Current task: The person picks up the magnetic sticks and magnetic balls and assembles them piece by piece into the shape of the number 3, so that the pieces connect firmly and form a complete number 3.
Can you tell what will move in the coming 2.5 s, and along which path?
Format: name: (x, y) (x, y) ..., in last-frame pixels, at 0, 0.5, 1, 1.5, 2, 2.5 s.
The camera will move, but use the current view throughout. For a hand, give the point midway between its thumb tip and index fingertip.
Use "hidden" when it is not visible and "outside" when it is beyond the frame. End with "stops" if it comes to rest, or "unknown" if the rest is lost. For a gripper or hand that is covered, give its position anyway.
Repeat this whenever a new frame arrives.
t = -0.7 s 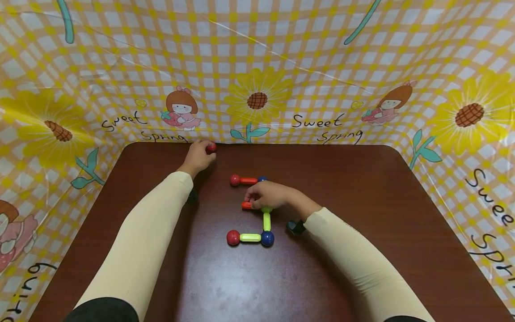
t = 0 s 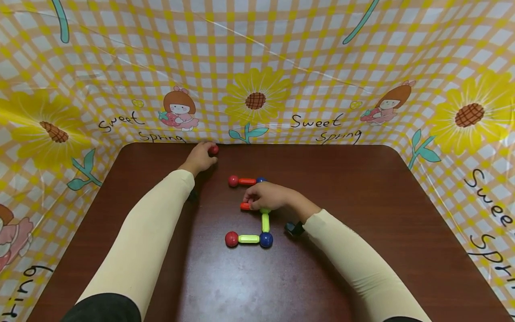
red magnetic ball: (214, 150) (212, 157) (213, 167) (224, 197) (231, 203) (234, 206)
left hand: (231, 152) (230, 160) (232, 169) (239, 196) (247, 203) (249, 205)

